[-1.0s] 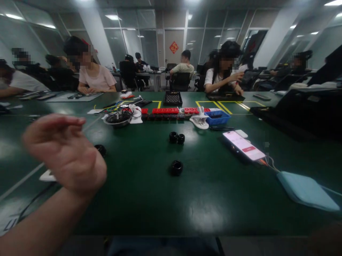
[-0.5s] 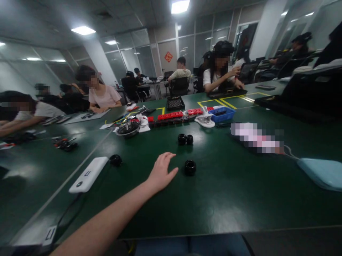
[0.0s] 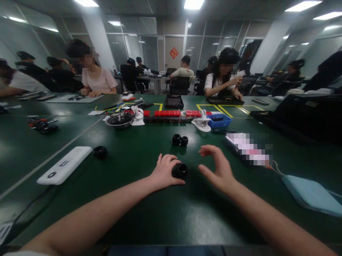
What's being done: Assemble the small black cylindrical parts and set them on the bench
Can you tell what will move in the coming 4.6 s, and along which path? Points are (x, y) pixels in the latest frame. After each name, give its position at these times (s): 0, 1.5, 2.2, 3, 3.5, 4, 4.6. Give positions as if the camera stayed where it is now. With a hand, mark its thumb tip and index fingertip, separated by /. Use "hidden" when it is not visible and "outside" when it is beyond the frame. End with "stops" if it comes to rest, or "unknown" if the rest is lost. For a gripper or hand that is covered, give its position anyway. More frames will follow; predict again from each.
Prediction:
left hand: (162, 182)/(159, 162) (155, 177)/(160, 165) (157, 178)/(159, 165) (157, 177)/(158, 166) (156, 170)/(152, 153) (151, 163)/(144, 170) (157, 177)/(155, 165)
right hand: (174, 160)/(177, 146) (158, 175)/(156, 155) (154, 177)/(157, 153) (158, 172)/(154, 156) (178, 159)/(169, 160) (172, 159)/(170, 164) (158, 175)/(155, 159)

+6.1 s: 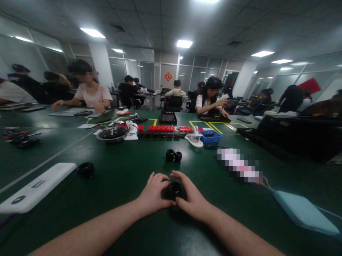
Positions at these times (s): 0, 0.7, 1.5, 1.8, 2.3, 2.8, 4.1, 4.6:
black ring collar: (175, 189) (175, 188) (174, 186) (175, 186) (176, 186) (176, 186) (177, 187) (186, 174)
right hand: (156, 197)/(151, 171) (150, 195)/(152, 172) (155, 196)/(152, 169) (152, 193)/(152, 171) (152, 194)/(151, 170) (154, 195)/(150, 170) (149, 196)/(153, 166) (159, 177)/(162, 163)

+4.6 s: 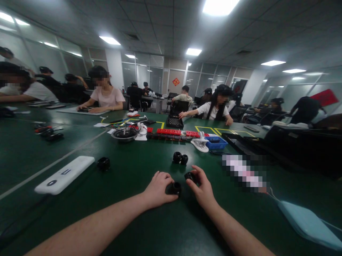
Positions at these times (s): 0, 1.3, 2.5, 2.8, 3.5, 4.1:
black cylindrical part: (175, 188) (119, 169) (119, 169) (119, 169) (120, 166) (117, 166)
black ring collar: (191, 177) (193, 184) (115, 156) (115, 163) stops
left hand: (154, 195)/(152, 184) (152, 196)/(150, 181) (96, 158)/(93, 151) (95, 165)/(94, 157) (99, 168)/(96, 155) (149, 166)/(142, 150)
right hand: (166, 177)/(169, 165) (165, 188)/(162, 176) (163, 186)/(158, 188) (162, 187)/(157, 189) (164, 185)/(159, 187) (166, 186)/(162, 186)

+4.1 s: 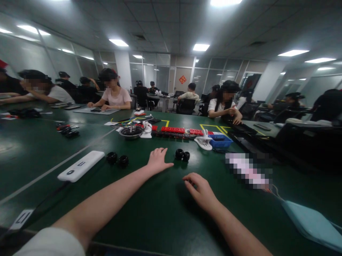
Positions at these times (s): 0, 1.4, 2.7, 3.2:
black cylindrical part: (179, 154) (177, 184) stops
left hand: (151, 161)/(144, 146) (157, 194)/(158, 181) stops
right hand: (165, 180)/(161, 180) (151, 186)/(151, 172) (159, 188)/(160, 168) (156, 189)/(160, 168)

